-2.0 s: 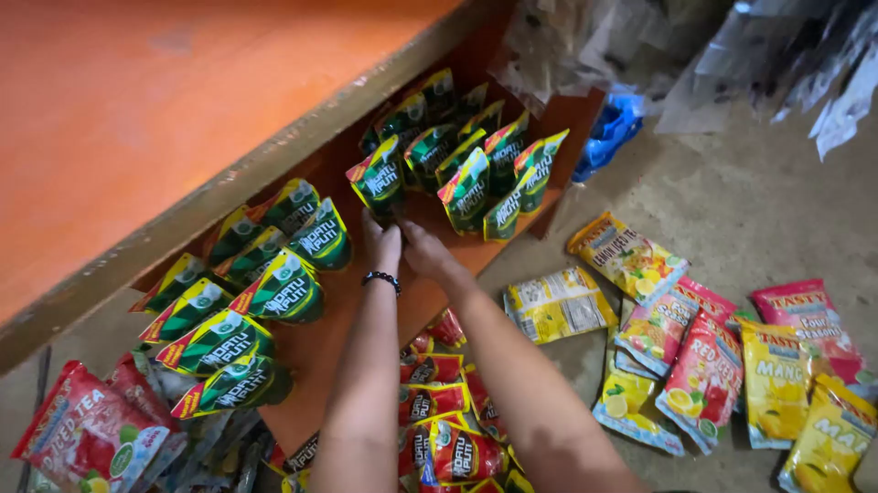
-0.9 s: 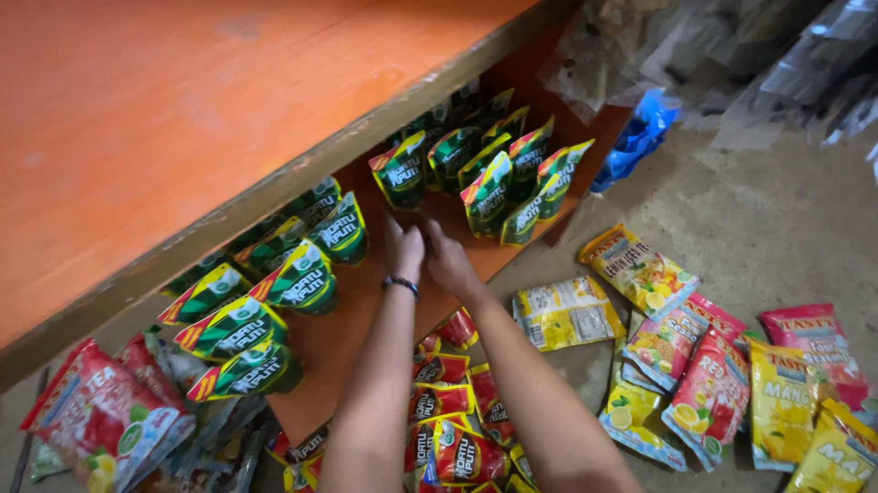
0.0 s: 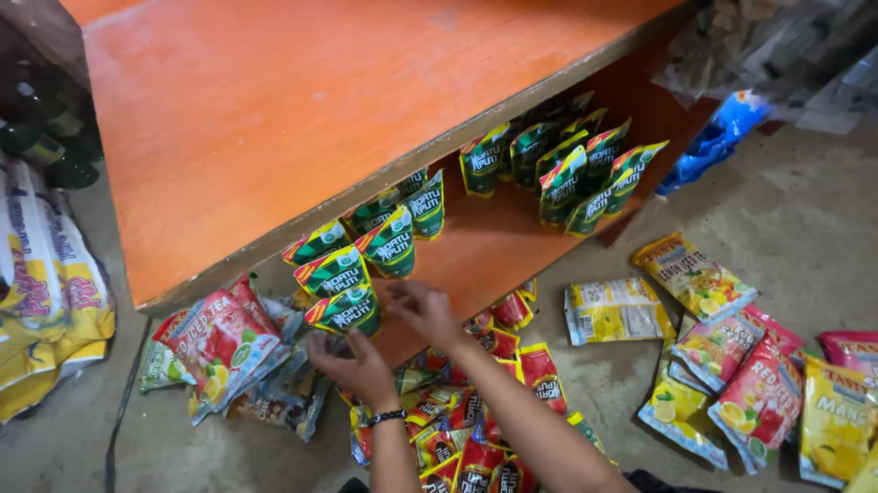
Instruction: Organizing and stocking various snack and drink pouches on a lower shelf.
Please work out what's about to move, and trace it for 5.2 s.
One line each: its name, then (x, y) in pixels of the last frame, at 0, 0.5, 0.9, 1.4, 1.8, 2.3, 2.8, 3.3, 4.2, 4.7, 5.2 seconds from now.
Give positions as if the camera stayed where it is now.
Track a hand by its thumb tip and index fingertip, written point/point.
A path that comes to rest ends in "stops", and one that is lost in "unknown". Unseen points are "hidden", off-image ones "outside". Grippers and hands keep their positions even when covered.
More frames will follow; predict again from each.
green Datu Puti pouch: (347, 312) (360, 307) (390, 293) (422, 277) (473, 264) (488, 239) (494, 199) (490, 177) (493, 169) (496, 165) (502, 173)
left hand: (350, 329)/(314, 333) (365, 326)/(350, 319) (393, 317)/(384, 314) (422, 302)/(411, 298) (465, 290)/(460, 288) (474, 258)/(471, 266) (482, 220)/(479, 227) (478, 200)/(472, 207) (478, 193)/(473, 199) (482, 192)/(471, 184) (488, 208)/(474, 196)
right hand: (390, 304)/(391, 285) (379, 312)/(383, 280) (403, 303)/(408, 278) (433, 294)/(442, 268) (479, 283)/(490, 258) (494, 251)/(504, 231) (508, 219)/(518, 188) (501, 227)/(501, 194) (497, 224)/(501, 187) (502, 221)/(505, 190) (503, 223)/(507, 193)

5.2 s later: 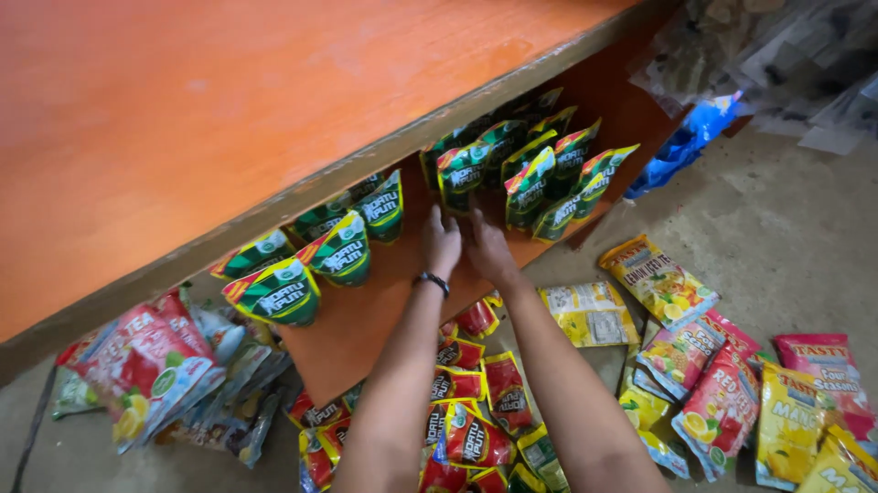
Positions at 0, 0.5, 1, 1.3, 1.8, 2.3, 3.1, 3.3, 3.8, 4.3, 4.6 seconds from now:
green Datu Puti pouch: (276, 293) (276, 293) (285, 320) (308, 334) (408, 277) (429, 264) (435, 262) (440, 254) (455, 245) (469, 230) (474, 222)
left hand: (452, 216)/(437, 203) (304, 314)/(281, 316) (245, 339)/(227, 332) (271, 349)/(263, 350) (383, 285)/(378, 287) (411, 255)/(408, 259) (417, 254)/(418, 242) (420, 246)/(422, 236) (440, 228)/(439, 221) (453, 219)/(451, 213) (461, 214)/(460, 203)
right hand: (468, 234)/(472, 201) (352, 284)/(350, 272) (281, 307)/(276, 298) (298, 320)/(300, 311) (412, 255)/(413, 251) (449, 245)/(446, 237) (443, 241)/(428, 232) (447, 236)/(434, 223) (475, 231)/(464, 214) (482, 230)/(483, 206) (495, 205)/(489, 193)

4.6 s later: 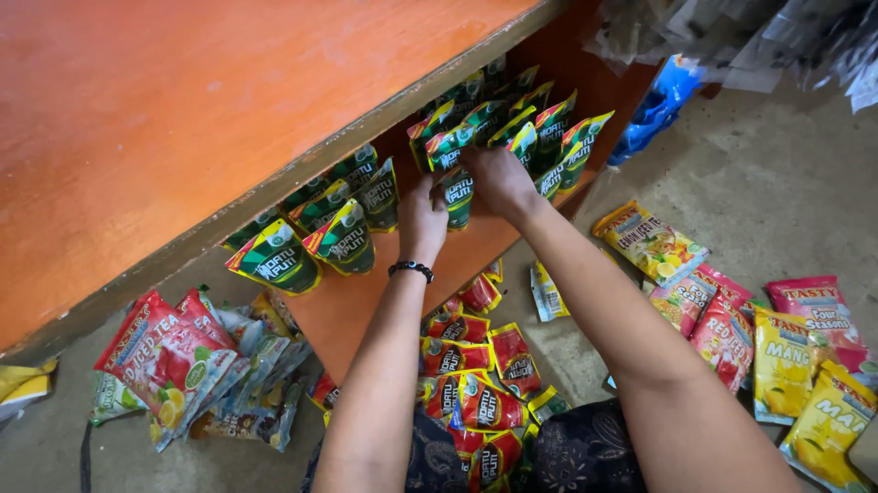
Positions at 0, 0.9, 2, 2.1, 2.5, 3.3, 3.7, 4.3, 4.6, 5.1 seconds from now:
green Datu Puti pouch: (456, 196) (465, 181) (458, 187) (456, 193) (464, 165) stops
green Datu Puti pouch: (342, 238) (342, 238) (342, 238) (342, 238) (364, 207) (360, 243) (380, 248) (415, 236) (437, 227) (460, 214)
left hand: (441, 187)/(439, 177) (459, 189)/(456, 170) (440, 191)/(438, 160) (431, 205)/(433, 183) (347, 226)/(346, 218) (324, 242)/(325, 243) (346, 242)/(346, 244) (387, 223)/(389, 219) (406, 219)/(411, 212) (434, 208)/(435, 194)
right hand: (470, 175)/(464, 165) (480, 152)/(476, 147) (452, 163)/(450, 156) (445, 174)/(443, 164) (391, 215)/(367, 196) (365, 232)/(356, 223) (386, 232)/(375, 224) (416, 217)/(401, 203) (444, 207)/(428, 194) (471, 193)/(460, 182)

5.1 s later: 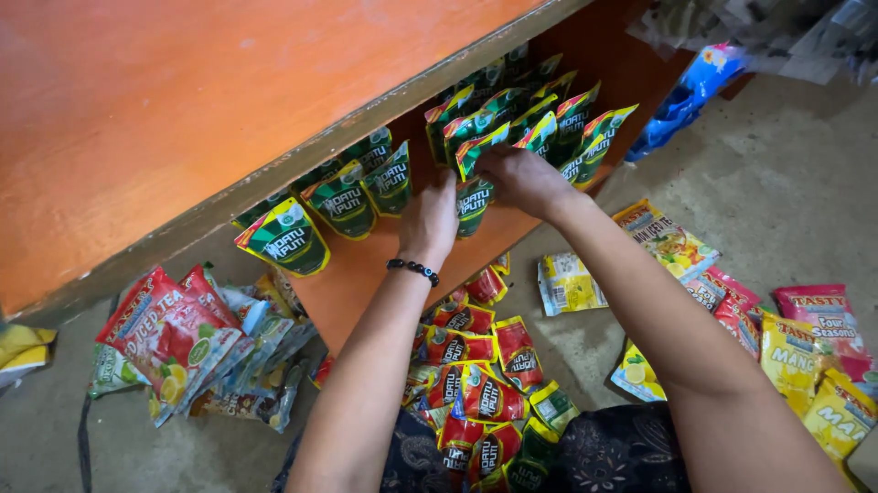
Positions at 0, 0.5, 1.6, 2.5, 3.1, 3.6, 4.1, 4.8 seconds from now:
green Datu Puti pouch: (472, 205) (488, 197) (512, 189) (508, 193) (510, 186) (508, 179) (509, 179) (499, 171)
left hand: (448, 197)/(450, 183) (465, 195)/(466, 168) (490, 188)/(489, 173) (477, 207)/(473, 198) (492, 186)/(486, 168) (485, 175)/(484, 166) (486, 180)/(484, 164) (376, 189)/(377, 167)
right hand: (487, 184)/(477, 171) (506, 181)/(492, 163) (525, 164)/(515, 154) (516, 176)/(511, 155) (517, 240)/(501, 233) (514, 235)/(507, 231) (505, 237)/(500, 233) (413, 203)/(389, 153)

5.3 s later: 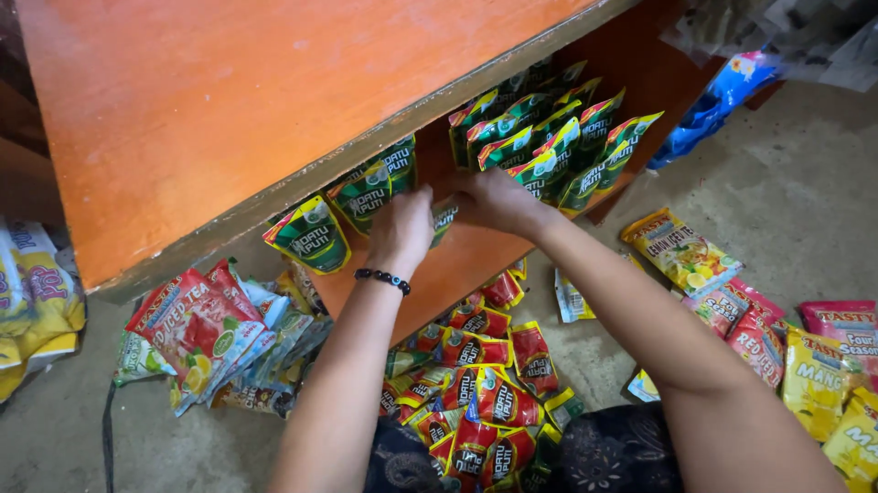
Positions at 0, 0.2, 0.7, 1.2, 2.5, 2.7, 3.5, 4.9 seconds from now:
green Datu Puti pouch: (439, 219) (448, 228) (483, 246) (456, 231) (432, 170) (433, 175) hidden (434, 147)
green Datu Puti pouch: (362, 199) (362, 199) (362, 199) (362, 199) (362, 199) (362, 199) (362, 199) (413, 221)
left hand: (426, 206)/(423, 203) (431, 217)/(430, 216) (461, 224)/(464, 219) (431, 212)/(433, 196) (429, 186)/(423, 173) (422, 183)/(425, 183) (427, 169)/(421, 162) (402, 200)/(402, 200)
right hand: (453, 207)/(441, 197) (466, 214)/(458, 205) (500, 220)/(502, 215) (464, 206)/(464, 201) (443, 203)/(423, 166) (458, 206)/(432, 175) (496, 232)/(487, 224) (451, 212)/(440, 179)

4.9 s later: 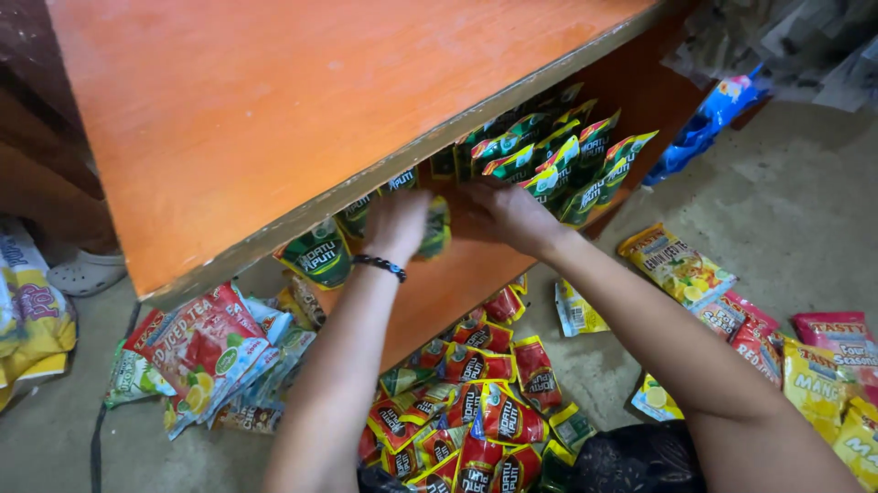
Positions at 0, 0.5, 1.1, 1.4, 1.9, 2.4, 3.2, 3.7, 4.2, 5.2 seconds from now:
green Datu Puti pouch: (432, 226) (519, 238) (569, 220) (570, 220) (575, 218) (571, 217) (573, 217) (560, 214) (556, 209) (545, 225)
left hand: (418, 207)/(418, 207) (509, 223)/(514, 216) (546, 214)/(544, 218) (549, 214)/(547, 220) (551, 214)/(550, 219) (550, 211)/(549, 216) (555, 210)/(551, 217) (543, 213)/(542, 217) (545, 216)/(540, 211) (424, 246)/(423, 248)
right hand: (469, 217)/(458, 185) (531, 235)/(524, 215) (573, 217)/(569, 182) (594, 206)/(609, 179) (573, 224)/(582, 210) (571, 218)/(582, 204) (547, 263)/(558, 250) (537, 254)/(548, 242) (534, 248)/(546, 240) (456, 271)/(458, 272)

